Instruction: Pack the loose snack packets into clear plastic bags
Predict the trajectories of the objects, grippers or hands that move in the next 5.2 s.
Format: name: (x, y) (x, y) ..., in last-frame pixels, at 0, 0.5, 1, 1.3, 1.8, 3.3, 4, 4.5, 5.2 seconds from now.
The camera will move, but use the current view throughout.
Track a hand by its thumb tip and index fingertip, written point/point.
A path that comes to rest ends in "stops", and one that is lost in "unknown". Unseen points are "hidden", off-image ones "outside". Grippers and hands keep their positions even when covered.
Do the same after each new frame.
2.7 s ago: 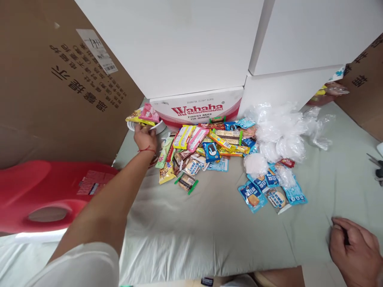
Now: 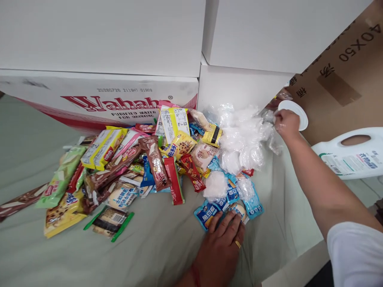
clear plastic wrap sheet: (272, 136) (264, 152) (278, 174) (308, 202) outside outside outside outside outside
left hand: (241, 238)/(246, 226) (240, 241)/(245, 227) (235, 231)/(239, 212) (238, 244)/(242, 235) outside outside outside outside (142, 285)/(140, 282)
right hand: (276, 117)/(277, 114) (252, 131)/(252, 130) (278, 172)/(281, 163) (298, 208)/(298, 206) outside outside (247, 285)/outside outside outside

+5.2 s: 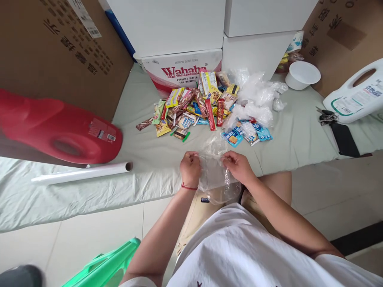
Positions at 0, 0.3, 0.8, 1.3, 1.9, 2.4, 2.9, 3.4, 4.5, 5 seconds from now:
clear plastic wrap sheet: (214, 167) (216, 167) (214, 167) (212, 168) (209, 165) (204, 166) (209, 157) (215, 161) (212, 161) (212, 161)
long red snack bar: (211, 114) (211, 114) (211, 114) (211, 114) (211, 114) (211, 114) (211, 114) (211, 114) (211, 114) (216, 108)
right hand: (221, 159)/(222, 161) (241, 154)/(241, 157) (246, 139)/(246, 142) (221, 167)/(211, 147) (205, 146)/(206, 148) (193, 143)/(200, 148) (199, 130)/(197, 117) (226, 137)/(221, 134) (220, 114)/(225, 109) (216, 115)/(220, 111)

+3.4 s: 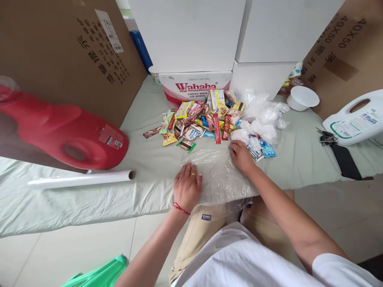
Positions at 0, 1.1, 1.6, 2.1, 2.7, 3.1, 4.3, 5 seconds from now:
long red snack bar: (217, 128) (217, 128) (224, 122) (208, 114) (211, 165) (211, 176) (215, 178) (215, 178)
dark red snack bar: (226, 127) (230, 123) (227, 121) (209, 113) (213, 167) (219, 171) (214, 172) (214, 172)
left hand: (201, 174)/(197, 165) (198, 169)/(195, 157) (198, 169)/(196, 158) unknown
right hand: (231, 151)/(226, 147) (226, 128)/(231, 124) (223, 128)/(227, 125) (207, 123)/(211, 118) (223, 169)/(222, 166) (223, 176)/(217, 168) (239, 152)/(233, 151) (229, 125)/(227, 127)

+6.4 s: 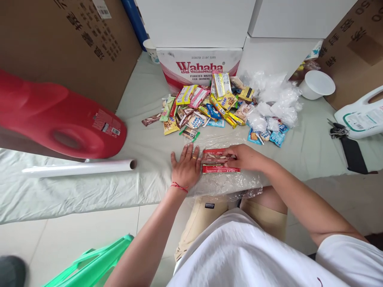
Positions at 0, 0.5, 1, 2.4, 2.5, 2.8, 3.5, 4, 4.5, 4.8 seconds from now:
red snack bar: (214, 151) (215, 151) (218, 124) (215, 106) stops
light green wafer bar: (168, 108) (168, 108) (168, 108) (161, 109) (164, 93) (219, 133) (214, 167) (216, 167) (218, 167) (225, 163)
right hand: (226, 162)/(222, 158) (223, 153)/(217, 147) (224, 126)/(223, 123) (165, 98)/(167, 99) (166, 92)/(168, 91) (223, 136)/(227, 130) (217, 176)/(213, 160) (225, 169)/(218, 161) (221, 177)/(217, 160) (234, 167)/(230, 153)

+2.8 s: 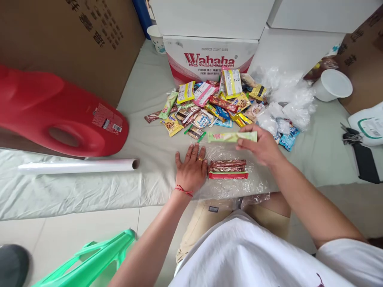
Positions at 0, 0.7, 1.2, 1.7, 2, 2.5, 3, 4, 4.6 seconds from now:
clear plastic wrap sheet: (233, 172) (233, 172) (233, 172) (233, 172) (233, 172) (233, 172) (227, 162) (230, 156) (228, 157)
light green wafer bar: (232, 137) (221, 170) (223, 171) (225, 171) (234, 168) stops
left hand: (205, 161)/(204, 148) (205, 161)/(204, 147) (206, 160)/(203, 147) (207, 161)/(203, 148) (205, 160)/(203, 148) (198, 155)/(200, 145) (176, 180)/(184, 172) (219, 172)/(222, 161) (220, 172)/(222, 161)
right hand: (235, 139)/(238, 132) (224, 180)/(220, 163) (232, 172)/(224, 164) (228, 180)/(224, 162) (242, 172)/(238, 156) (247, 200)/(237, 198) (235, 163)/(233, 166) (264, 141)/(261, 141) (222, 141)/(220, 140)

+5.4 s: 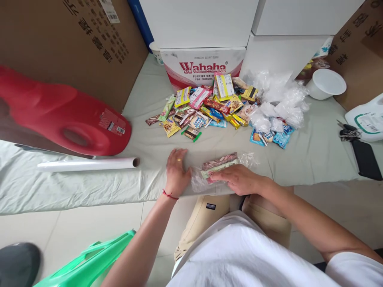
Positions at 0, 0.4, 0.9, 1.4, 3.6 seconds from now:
clear plastic wrap sheet: (223, 169) (221, 169) (225, 164) (229, 165) (225, 151)
long red snack bar: (219, 177) (220, 177) (225, 169) (230, 172) (236, 156)
brown wafer bar: (219, 161) (220, 161) (224, 157) (224, 158) (228, 149)
light green wafer bar: (219, 168) (218, 169) (225, 163) (225, 164) (228, 151)
left hand: (189, 165)/(188, 154) (197, 173)/(192, 170) (213, 167)/(213, 164) (217, 172)/(215, 161) (223, 161)/(225, 155)
right hand: (226, 182)/(210, 181) (219, 186)/(211, 183) (223, 175)/(215, 176) (250, 160)/(251, 161) (310, 250)/(283, 226)

